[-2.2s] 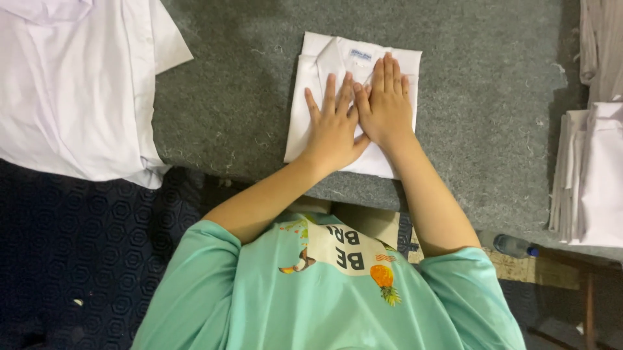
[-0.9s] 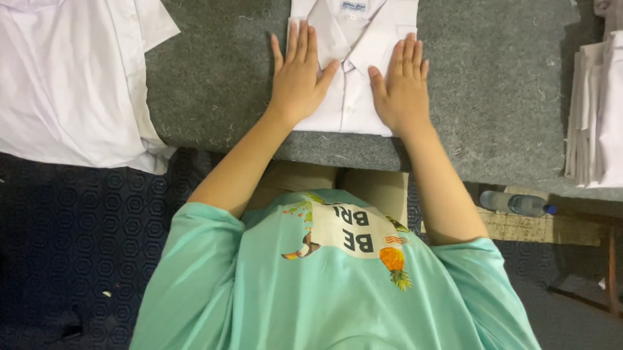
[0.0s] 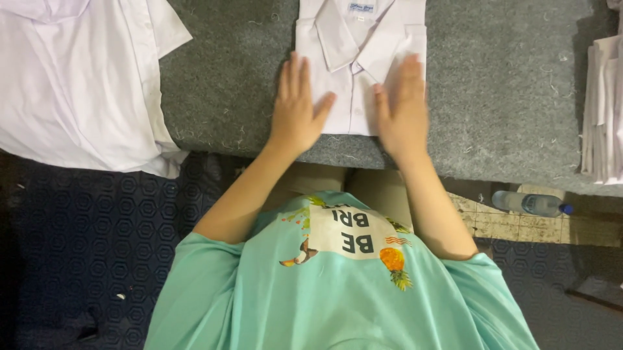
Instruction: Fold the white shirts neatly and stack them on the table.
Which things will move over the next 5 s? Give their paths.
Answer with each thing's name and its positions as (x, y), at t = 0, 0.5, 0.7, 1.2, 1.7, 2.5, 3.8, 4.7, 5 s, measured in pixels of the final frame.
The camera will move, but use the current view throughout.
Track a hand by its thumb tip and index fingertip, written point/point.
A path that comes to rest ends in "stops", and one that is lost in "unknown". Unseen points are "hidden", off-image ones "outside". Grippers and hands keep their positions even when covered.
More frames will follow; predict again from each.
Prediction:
white collared shirt with red patch: (359, 66) (361, 67) (366, 92) stops
left hand: (335, 95)/(305, 58) (313, 69)/(299, 81) (316, 87)/(301, 93) (382, 114)/(385, 76) (382, 114)/(384, 75) (352, 90)/(357, 58) (316, 33)/(314, 1) (317, 23)/(311, 34) (314, 20)/(308, 27)
right hand: (379, 85)/(409, 57) (410, 80)/(423, 85) (413, 100)/(429, 106) (396, 90)/(412, 64) (399, 51)/(418, 21) (384, 50)/(403, 31) (345, 104)/(351, 70) stops

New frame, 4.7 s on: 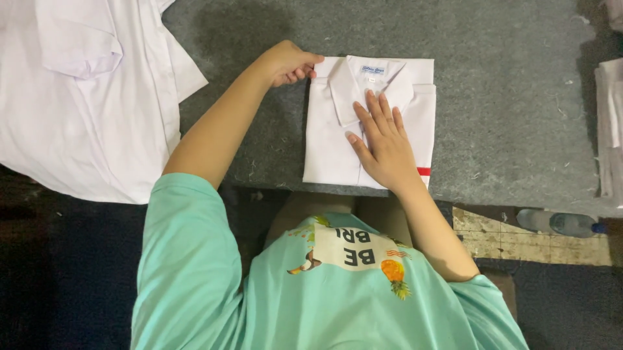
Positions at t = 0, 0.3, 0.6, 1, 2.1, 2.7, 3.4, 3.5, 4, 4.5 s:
left hand: (322, 60)/(317, 69) (320, 57)/(315, 63) (314, 55)/(315, 59) (316, 54)/(313, 62) (318, 50)/(313, 47) (317, 59)/(309, 49) (319, 90)/(318, 81) (318, 90)/(323, 85) (367, 136)/(366, 98) (348, 148)/(338, 115)
right hand: (351, 136)/(355, 103) (352, 138)/(356, 104) (352, 138)/(357, 104) (351, 138)/(355, 105) (436, 58)/(439, 60) (442, 63)/(445, 54) (426, 92)/(431, 96) (430, 91)/(433, 92) (397, 140)/(403, 125) (418, 149)/(432, 123)

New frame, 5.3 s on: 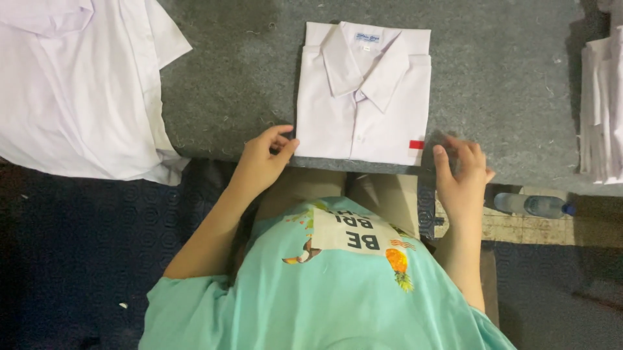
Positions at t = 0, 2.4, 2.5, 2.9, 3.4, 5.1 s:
white short-sleeved shirt: (81, 83) (81, 83) (81, 83) (81, 83) (81, 83) (438, 55)
left hand: (298, 141)/(290, 125) outside outside (306, 76)/(305, 61) (114, 53)/(55, 30) (401, 1)/outside

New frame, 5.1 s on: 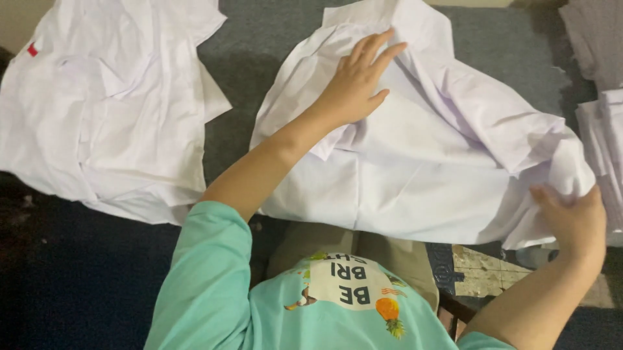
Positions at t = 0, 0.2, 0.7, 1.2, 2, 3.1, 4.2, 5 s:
white short-sleeved shirt: (409, 141) (407, 142) (455, 76) outside (432, 114) (421, 149) (410, 114) (403, 93)
left hand: (385, 90)/(404, 48) (409, 85)/(454, 53) unknown
right hand: (536, 191)/(579, 184) (524, 193)/(551, 187) outside outside (492, 202)/(505, 211) (517, 236)/(518, 245) (535, 197)/(530, 213) (541, 137)/(540, 154)

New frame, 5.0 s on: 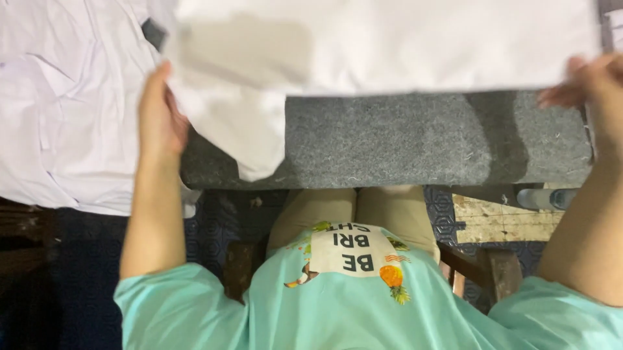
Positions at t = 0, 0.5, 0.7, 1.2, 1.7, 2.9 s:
white short-sleeved shirt: (375, 34) (350, 77) (354, 89) (353, 95) (349, 103) (345, 105)
left hand: (169, 62)/(176, 55) (228, 135)/(231, 126) (240, 162)/(238, 150) (245, 221)/(262, 237) (238, 190)/(235, 175) (205, 124)/(199, 130)
right hand: (551, 68)/(550, 88) (527, 121)/(523, 134) (536, 130)/(532, 143) (532, 140)/(531, 146) (526, 142)/(525, 159) (519, 146)/(517, 161)

